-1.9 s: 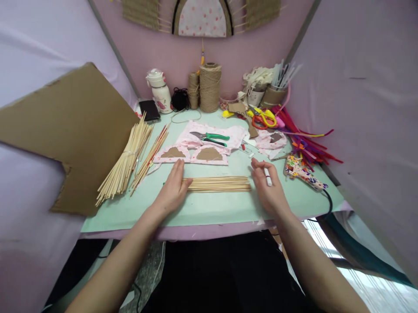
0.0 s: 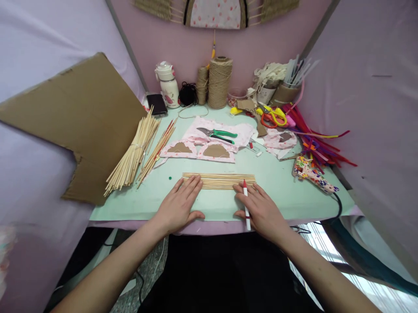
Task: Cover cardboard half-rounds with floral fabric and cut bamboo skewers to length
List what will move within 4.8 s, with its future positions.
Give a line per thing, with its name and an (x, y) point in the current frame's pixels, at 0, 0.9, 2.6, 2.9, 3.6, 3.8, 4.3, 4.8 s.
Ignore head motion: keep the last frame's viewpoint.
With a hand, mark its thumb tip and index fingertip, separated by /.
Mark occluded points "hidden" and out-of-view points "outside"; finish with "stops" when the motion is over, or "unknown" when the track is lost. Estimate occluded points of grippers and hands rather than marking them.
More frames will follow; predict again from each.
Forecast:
white marker with red tip: (247, 205) (259, 185) (279, 185) (278, 184) stops
clear plastic ruler: (255, 149) (255, 149) (264, 137) (277, 105) (165, 184) (166, 192) (180, 177) (183, 173)
left hand: (201, 219)/(200, 185) (184, 188)/(187, 170) (246, 142)/(244, 145) (271, 97)/(266, 105) (165, 182)/(167, 175) (166, 183)/(167, 175) (171, 183)/(172, 171) (174, 182)/(174, 171)
right hand: (232, 213)/(229, 202) (243, 194)/(242, 181) (265, 182)/(262, 177) (264, 182)/(261, 178) (261, 185)/(260, 181) stops

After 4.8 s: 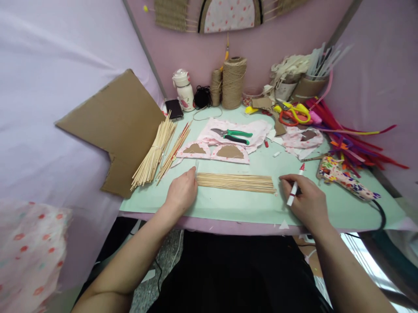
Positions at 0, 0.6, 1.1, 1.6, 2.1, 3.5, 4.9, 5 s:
white marker with red tip: (295, 186) (296, 186) (296, 186) (296, 186) (296, 185) (279, 233) (272, 225) (271, 225)
clear plastic ruler: (197, 172) (194, 171) (197, 172) (197, 172) (198, 171) (254, 188) stops
left hand: (188, 181)/(189, 170) (185, 179)/(186, 168) (188, 180)/(189, 169) (188, 180)/(189, 169) (188, 180)/(189, 169) (250, 189)/(245, 177) (249, 183)/(252, 175) (249, 183)/(252, 175)
right hand: (280, 185)/(278, 182) (280, 185)/(278, 182) (280, 185)/(278, 182) (280, 184)/(278, 182) (281, 185)/(278, 182) (261, 225)/(254, 227) (258, 216)/(251, 216) (257, 216)/(251, 217)

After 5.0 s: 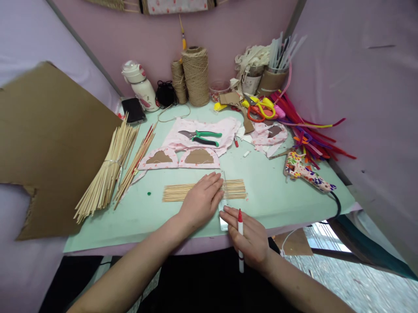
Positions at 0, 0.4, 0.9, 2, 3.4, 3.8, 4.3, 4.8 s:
white marker with red tip: (240, 241) (240, 241) (241, 239) (240, 239) (280, 207) (265, 184) (258, 185) (248, 185)
right hand: (227, 232)/(220, 235) (227, 232)/(220, 236) (226, 231)/(220, 235) (226, 231)/(219, 235) (252, 202)/(240, 194) (247, 182)/(238, 178) (239, 185)/(234, 185) (232, 185)/(226, 185)

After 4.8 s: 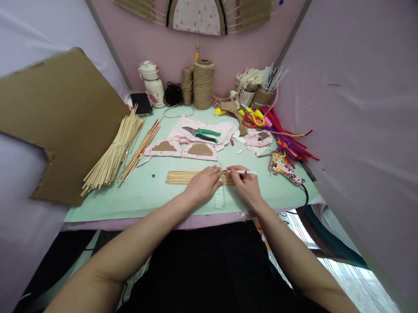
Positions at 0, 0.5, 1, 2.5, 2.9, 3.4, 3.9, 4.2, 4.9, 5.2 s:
white marker with red tip: (240, 172) (239, 173) (239, 179) (247, 195) (229, 212) (238, 215) (261, 183) (258, 163) (245, 149) (245, 149)
clear plastic ruler: (219, 186) (219, 186) (219, 186) hidden (219, 187) (225, 185) (240, 161) stops
right hand: (228, 171)/(223, 173) (227, 172)/(221, 173) (225, 178)/(219, 178) (235, 196)/(229, 185) (216, 215)/(214, 209) (228, 211)/(220, 205) (247, 185)/(245, 180) (253, 168)/(245, 162) (251, 166)/(241, 149) (251, 179)/(244, 164)

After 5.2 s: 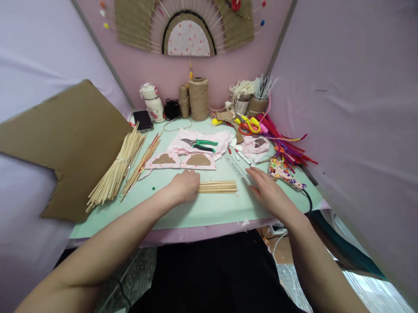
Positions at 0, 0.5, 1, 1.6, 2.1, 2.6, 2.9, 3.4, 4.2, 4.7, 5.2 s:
small bunch of bamboo skewers: (202, 187) (201, 184) (182, 167) (172, 166) (181, 166) (175, 168) (172, 177) stops
green and black pruning shears: (199, 144) (199, 144) (199, 144) (196, 142) (207, 151) (228, 167) (220, 183) (215, 180) (208, 189) (208, 189) (207, 193)
single bamboo skewer: hidden hidden hidden hidden hidden hidden (178, 181) (192, 179) (193, 197) (191, 199) (189, 207)
left hand: (186, 195)/(191, 187) (186, 187)/(190, 190) (182, 166)/(187, 171) (172, 166)/(182, 170) (180, 172)/(185, 173) (178, 167)/(186, 173) (181, 180)/(188, 189) (206, 186)/(204, 184) (195, 183)/(207, 181) (197, 190)/(206, 181) (205, 210)/(203, 205)
right hand: (250, 187)/(241, 172) (246, 188)/(241, 176) (240, 156)/(236, 154) (193, 148)/(194, 145) unknown

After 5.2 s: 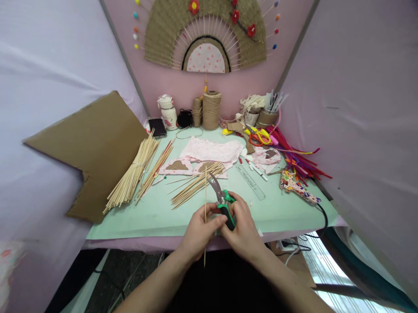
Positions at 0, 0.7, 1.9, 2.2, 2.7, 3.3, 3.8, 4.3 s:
green and black pruning shears: (223, 201) (231, 200) (239, 206) (236, 204) stops
single bamboo skewer: (206, 214) (199, 208) (213, 180) (214, 180) (213, 183) stops
left hand: (223, 218)/(219, 213) (205, 201)/(211, 201) (220, 187)/(222, 198) (219, 189)/(222, 195) (220, 192)/(212, 203) (219, 193)/(209, 206) stops
right hand: (217, 223)/(225, 221) (223, 233)/(227, 192) (247, 243)/(229, 207) (244, 239)/(229, 207) (242, 236)/(230, 212) (239, 237)/(229, 212) stops

